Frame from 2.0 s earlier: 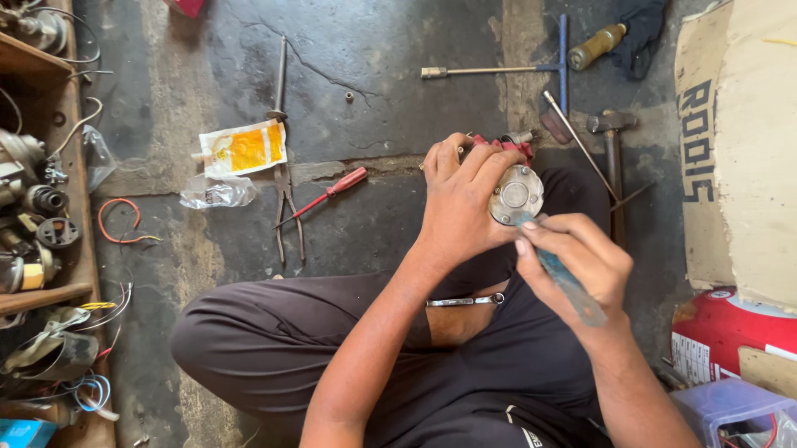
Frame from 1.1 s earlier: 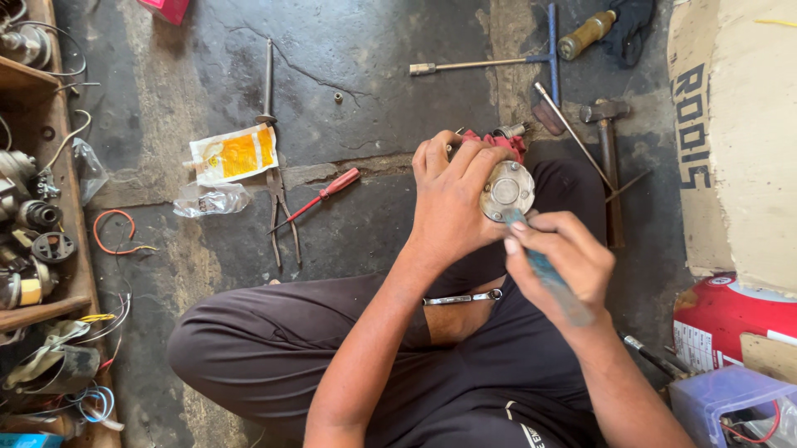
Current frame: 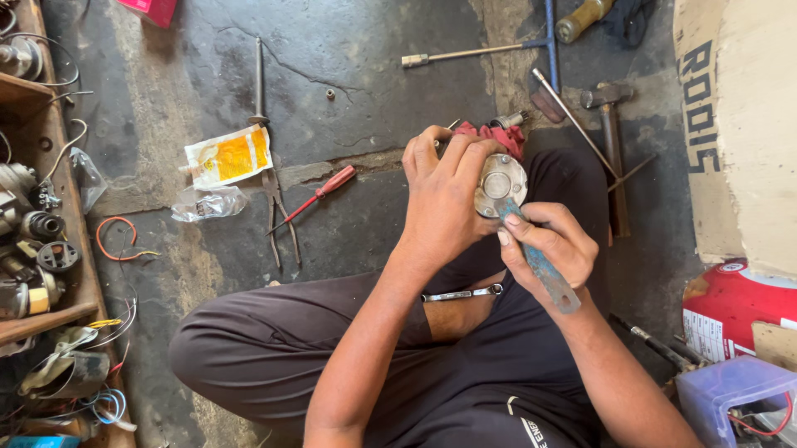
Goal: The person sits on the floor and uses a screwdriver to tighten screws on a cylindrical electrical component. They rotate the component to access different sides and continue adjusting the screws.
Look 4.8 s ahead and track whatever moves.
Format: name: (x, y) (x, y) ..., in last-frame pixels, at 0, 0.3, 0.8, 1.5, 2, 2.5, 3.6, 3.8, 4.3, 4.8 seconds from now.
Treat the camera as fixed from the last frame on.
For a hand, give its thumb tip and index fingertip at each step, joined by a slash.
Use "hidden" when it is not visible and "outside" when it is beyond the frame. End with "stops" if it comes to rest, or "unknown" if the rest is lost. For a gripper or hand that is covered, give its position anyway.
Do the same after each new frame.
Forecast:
flat blue metal blade: (538, 258) (559, 252) (557, 256) (560, 250) (570, 246) (565, 253) (555, 263) (550, 259) (549, 260) (553, 252)
right hand: (501, 225)/(511, 216) (514, 230)/(525, 226) (515, 230)/(523, 222) (515, 231)/(520, 220) (515, 225)/(522, 217) (516, 229)/(521, 223) stops

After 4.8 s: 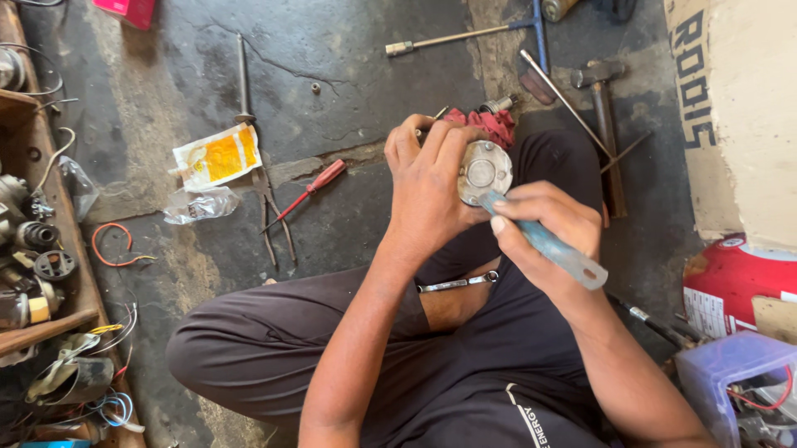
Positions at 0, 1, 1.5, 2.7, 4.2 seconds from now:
flat blue metal blade: (542, 239) (551, 246) (553, 233) (571, 217) (571, 210)
right hand: (498, 219)/(504, 210) (499, 219)/(508, 212) (503, 212)/(510, 205) (531, 187)/(532, 195) (514, 180)/(522, 169)

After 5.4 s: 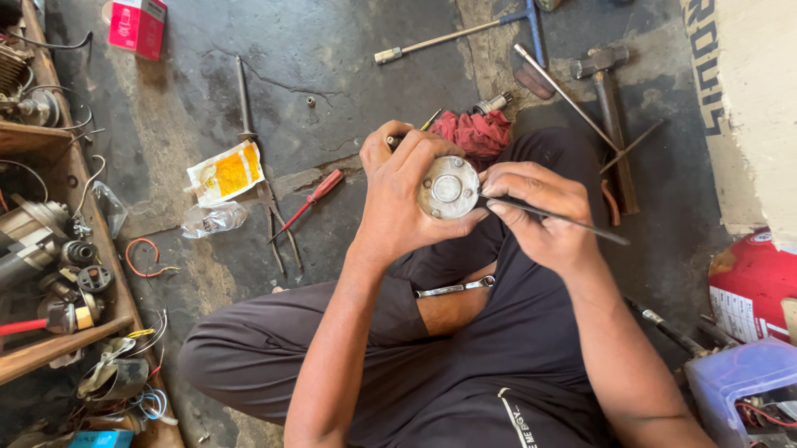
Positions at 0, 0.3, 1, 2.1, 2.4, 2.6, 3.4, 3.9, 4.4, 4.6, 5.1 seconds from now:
flat blue metal blade: (554, 217) (554, 215) (554, 214) (548, 209) (550, 212) (552, 218) (524, 244) (545, 230) (549, 211) (554, 208) (613, 217)
left hand: (478, 214)/(457, 154) (479, 215)/(458, 155) (476, 216)/(457, 159) (474, 212)/(455, 159) (475, 214)/(456, 159) (475, 212)/(456, 159) (468, 216)/(456, 156) (465, 216)/(452, 156) (465, 217)/(452, 159) (466, 218)/(451, 158) (477, 232)/(439, 140)
right hand: (485, 200)/(491, 187) (487, 199)/(493, 186) (485, 205)/(487, 192) (487, 191)/(494, 178) (489, 196)/(496, 185) (482, 205)/(489, 190) (481, 196)/(492, 189) (480, 205)/(487, 192) (491, 199)/(494, 187) (487, 201)/(487, 188) (537, 194)/(540, 175)

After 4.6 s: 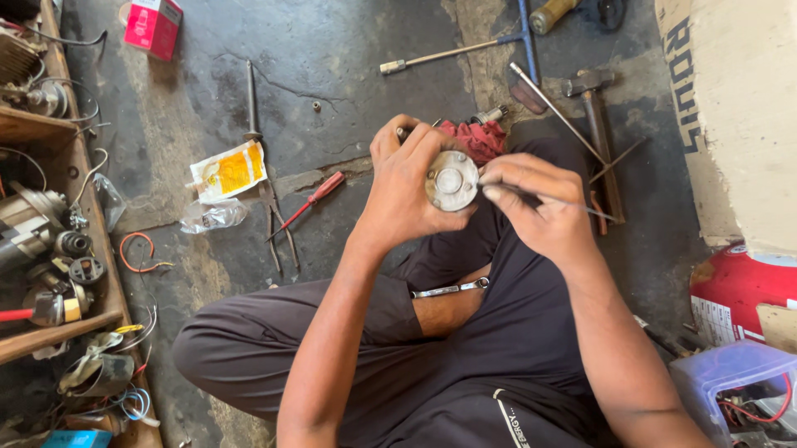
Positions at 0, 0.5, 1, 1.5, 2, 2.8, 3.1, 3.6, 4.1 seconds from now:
flat blue metal blade: (548, 199) (601, 206) (536, 239) (483, 250) (488, 247) (486, 240) stops
left hand: (465, 209)/(455, 151) (477, 219)/(447, 130) (468, 236)/(450, 156) (468, 230)/(455, 157) (468, 228)/(453, 157) (464, 225)/(455, 158) (464, 224)/(457, 159) (469, 224)/(454, 157) (471, 223)/(458, 156)
right hand: (486, 192)/(488, 179) (533, 185)/(536, 168) (481, 205)/(487, 197) (450, 229)/(453, 214) (453, 222)/(459, 214) (455, 217)/(462, 215) (454, 218)/(461, 211) stops

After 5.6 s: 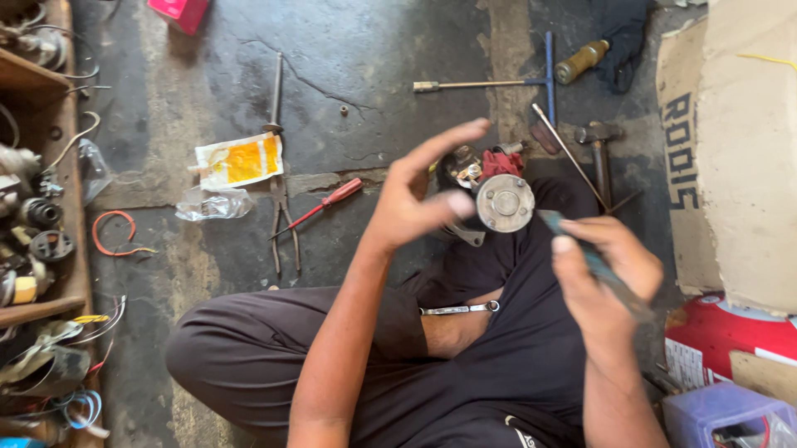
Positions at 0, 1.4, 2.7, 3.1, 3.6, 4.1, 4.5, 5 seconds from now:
flat blue metal blade: (595, 264) (595, 243) (488, 276) (481, 279) (487, 277) (482, 285) stops
left hand: (471, 210)/(478, 132) (496, 231)/(451, 205) (491, 233)/(453, 209) stops
right hand: (562, 235)/(570, 225) (574, 232)/(591, 232) (483, 274)/(473, 262) (475, 270)/(474, 264) (474, 272)/(485, 270) (468, 276)/(486, 277) (469, 278)/(489, 272) (466, 282)/(489, 280)

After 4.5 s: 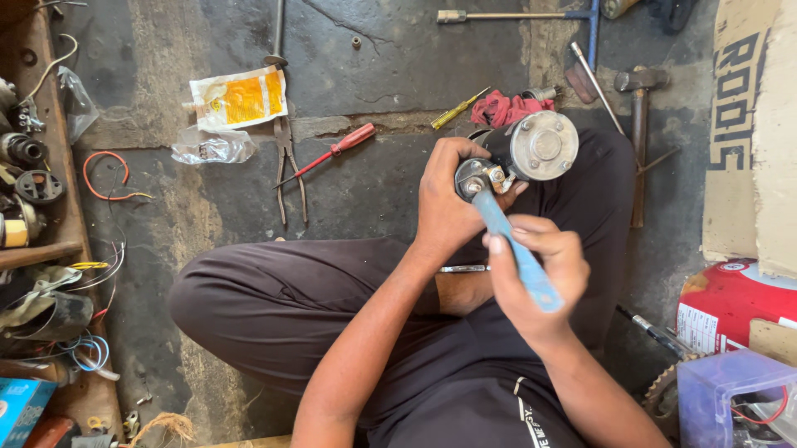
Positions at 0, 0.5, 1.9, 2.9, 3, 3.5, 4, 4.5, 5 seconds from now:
flat blue metal blade: (516, 250) (518, 248) (520, 249) (519, 249) (520, 248) (525, 242) (537, 240) (499, 243) (498, 247)
right hand: (496, 238)/(521, 233) (493, 242)/(520, 241) (494, 238)/(522, 240) (495, 239)/(522, 237) (497, 237)/(522, 236) (503, 235)/(525, 235) (516, 222)/(527, 212) (488, 224)/(500, 226) (483, 231)/(486, 237)

